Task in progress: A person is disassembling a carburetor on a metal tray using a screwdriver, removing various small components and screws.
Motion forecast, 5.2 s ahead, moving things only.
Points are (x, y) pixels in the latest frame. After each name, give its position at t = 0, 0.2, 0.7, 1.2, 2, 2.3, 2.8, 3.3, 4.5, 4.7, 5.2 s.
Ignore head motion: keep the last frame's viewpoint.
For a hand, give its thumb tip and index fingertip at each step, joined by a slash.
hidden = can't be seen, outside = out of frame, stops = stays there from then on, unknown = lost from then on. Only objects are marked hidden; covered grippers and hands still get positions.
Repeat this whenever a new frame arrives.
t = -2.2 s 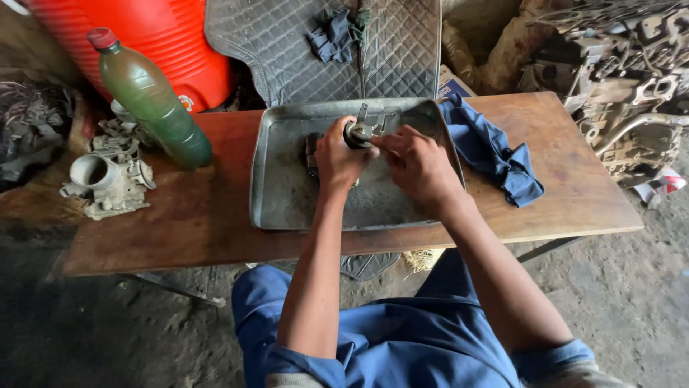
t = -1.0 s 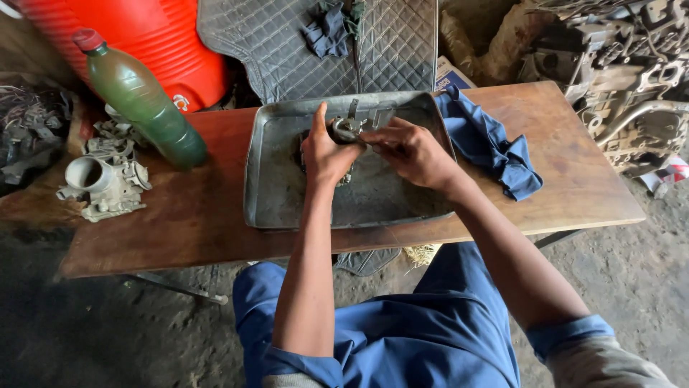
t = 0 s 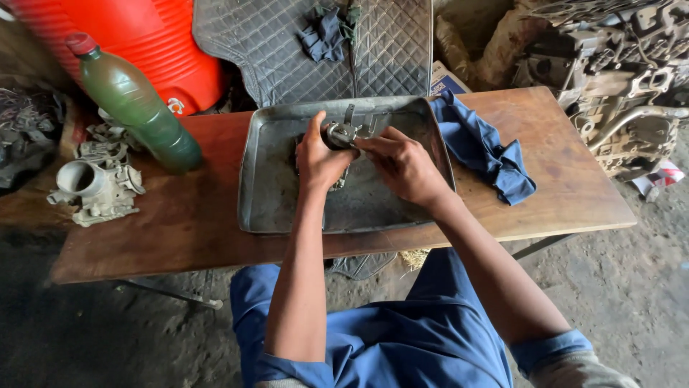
thin screwdriver-like hand tool: (357, 145) (359, 144) (355, 148) (355, 139) (392, 156) (372, 130) (355, 131) (358, 133) (367, 146) (366, 140) (385, 153)
left hand: (357, 148)/(325, 115) (359, 148)/(327, 116) (357, 154)/(331, 120) (361, 153)/(333, 122) (355, 155)/(343, 121) (357, 161)/(342, 125) (356, 164)/(347, 124) (355, 161)/(338, 118) (350, 159)/(336, 119) (353, 160)/(346, 122) (353, 155)/(340, 125)
right hand: (371, 156)/(357, 148) (374, 157)/(361, 146) (367, 161)/(352, 147) (366, 154)/(350, 142) (402, 165)/(389, 152) (372, 140)/(362, 122) (363, 139)/(350, 126) (364, 139)/(352, 127) (377, 158)/(367, 147) (373, 150)/(363, 138) (392, 163)/(382, 156)

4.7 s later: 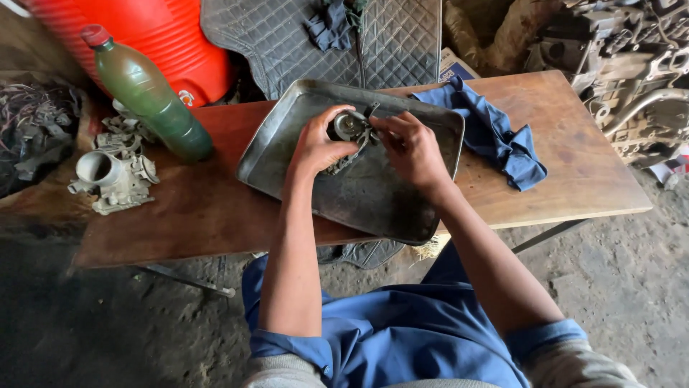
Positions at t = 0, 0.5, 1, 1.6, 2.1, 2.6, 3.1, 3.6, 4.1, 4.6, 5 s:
thin screwdriver-like hand tool: (375, 126) (394, 140) (380, 162) (378, 149) (376, 156) (371, 147) (371, 144) (379, 148) (381, 145) (377, 145) (379, 150)
left hand: (362, 147)/(354, 109) (362, 142)/(348, 113) (347, 102)/(343, 110) (344, 103)/(346, 110) (339, 101)/(338, 108) (341, 101)/(340, 109) (338, 102)/(338, 109) stops
right hand: (381, 136)/(372, 124) (400, 149)/(390, 142) (389, 168)/(378, 160) (375, 152)/(367, 136) (368, 154)/(365, 144) (367, 140)/(364, 130) (368, 139)/(365, 131) (385, 159)/(382, 147) (388, 153)/(382, 147) stops

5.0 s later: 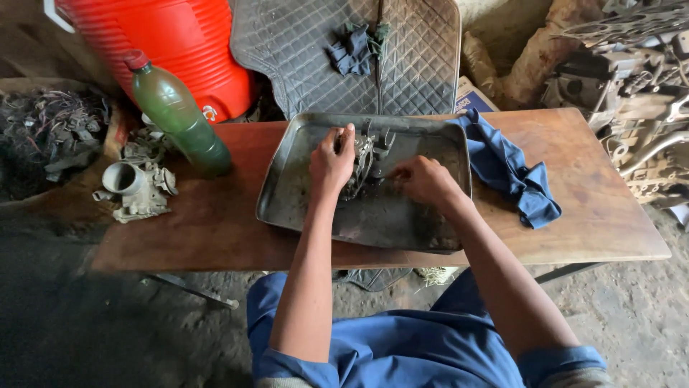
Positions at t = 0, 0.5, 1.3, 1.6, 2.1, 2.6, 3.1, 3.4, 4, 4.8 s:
thin screwdriver-like hand tool: (391, 179) (391, 179) (367, 156) (360, 147) (402, 171) (388, 165) (368, 214) (363, 200) (361, 212) (359, 207)
left hand: (351, 127)/(350, 134) (345, 125)/(350, 141) (312, 123)/(352, 132) (314, 122)/(355, 133) (314, 123)/(351, 134) (315, 120)/(353, 132) (351, 125)/(344, 132) (348, 126)/(342, 132) stops
right hand: (395, 182)/(389, 176) (397, 184)/(388, 177) (366, 163)/(358, 154) (367, 155)/(355, 150) (409, 179)/(401, 172) (398, 177)/(393, 165) (365, 190)/(369, 184) (363, 177)/(367, 171) (360, 186)/(364, 181) (359, 182)/(363, 177)

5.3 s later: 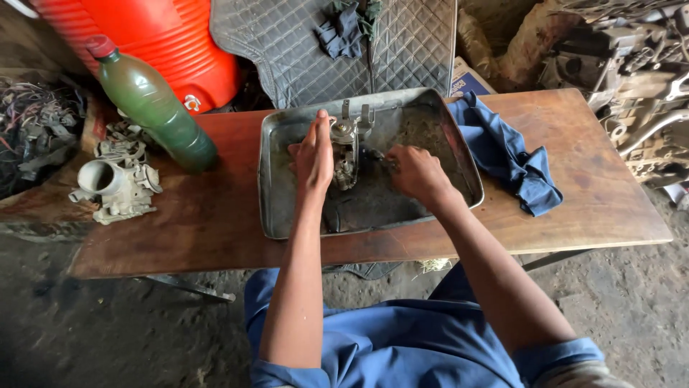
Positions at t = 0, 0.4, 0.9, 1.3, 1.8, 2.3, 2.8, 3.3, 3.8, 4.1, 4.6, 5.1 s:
grimy metal carburetor with linkage: (344, 149) (344, 146) (341, 148) (340, 146) (341, 147) (350, 147) (358, 146) (364, 151) (364, 152) (360, 155) stops
thin screwdriver-like hand tool: (384, 158) (393, 160) (384, 160) (383, 158) (375, 158) (381, 158) (392, 165) (400, 159) (404, 171) (395, 163) (386, 166) (386, 162)
left hand: (322, 111)/(332, 116) (373, 181)/(330, 112) (356, 174)/(335, 116) (355, 174)/(334, 117) (356, 173)/(336, 119) (364, 182)/(343, 112) (366, 181)/(354, 114) (356, 174)/(369, 123) (367, 192)/(363, 107) (370, 192)/(355, 118) (371, 189)/(357, 128) (374, 185)/(356, 122)
right hand: (392, 173)/(387, 158) (402, 173)/(387, 158) (387, 170)/(371, 156) (382, 166)/(371, 154) (368, 165)/(356, 153) (374, 165)/(362, 154) (388, 174)/(375, 160) (400, 167)/(390, 149) (401, 179)/(398, 166) (385, 166)/(380, 162) (371, 171)/(370, 167) (376, 168)/(375, 165)

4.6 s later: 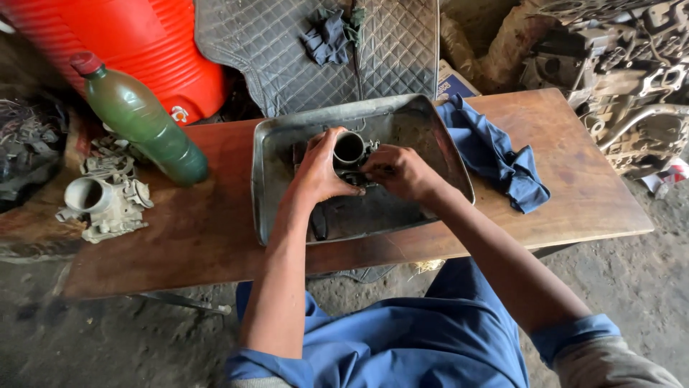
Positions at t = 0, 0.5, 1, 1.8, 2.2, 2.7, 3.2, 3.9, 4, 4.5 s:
thin screwdriver-like hand tool: (379, 170) (379, 166) (386, 165) (387, 167) (413, 159) (402, 155) (420, 157) (401, 139) (389, 140) (379, 118)
right hand: (365, 176)/(364, 172) (369, 172)/(369, 169) (379, 172)/(376, 166) (376, 178)/(373, 171) (412, 166)/(409, 156) (405, 156)/(398, 152) (425, 166)/(418, 152) (398, 148)/(402, 153) (392, 135)/(400, 141) (379, 129)/(381, 102)

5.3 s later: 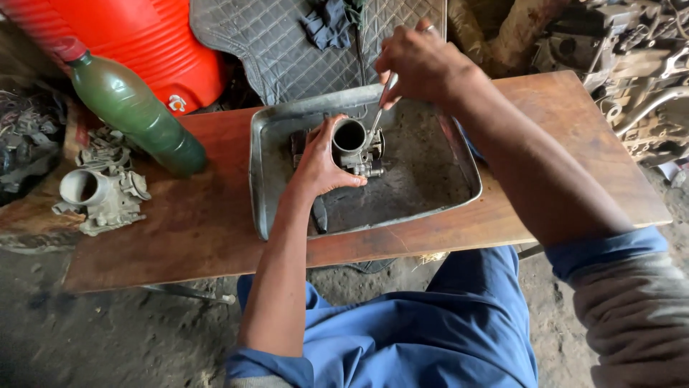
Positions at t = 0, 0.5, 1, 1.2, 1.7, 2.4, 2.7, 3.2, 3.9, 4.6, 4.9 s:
grimy metal carburetor with linkage: (353, 149) (354, 148) (350, 145) (350, 144) (341, 136) (345, 142) (351, 143) (352, 144) (347, 131) (344, 124) (341, 127)
thin screwdriver-like hand tool: (385, 97) (413, 99) (432, 129) (440, 139) (413, 146) (405, 155) (416, 165) (413, 165) (422, 153) (414, 136) (405, 146)
left hand: (362, 183)/(347, 118) (364, 182)/(349, 119) (360, 177)/(340, 115) (357, 176)/(336, 116) (354, 160)/(330, 113) (356, 174)/(335, 116) (360, 176)/(340, 116) (359, 173)/(339, 114) (358, 149)/(333, 107) (347, 75)/(332, 105) (332, 78)/(329, 78)
right hand: (383, 110)/(384, 84) (406, 113)/(413, 94) (427, 134)/(437, 127) (430, 146)/(442, 138) (425, 161)/(414, 147) (426, 164)/(422, 163) (416, 168)/(412, 165) (417, 168)/(410, 164) (430, 158)/(420, 153) (426, 151)/(418, 137) (414, 154)/(402, 143)

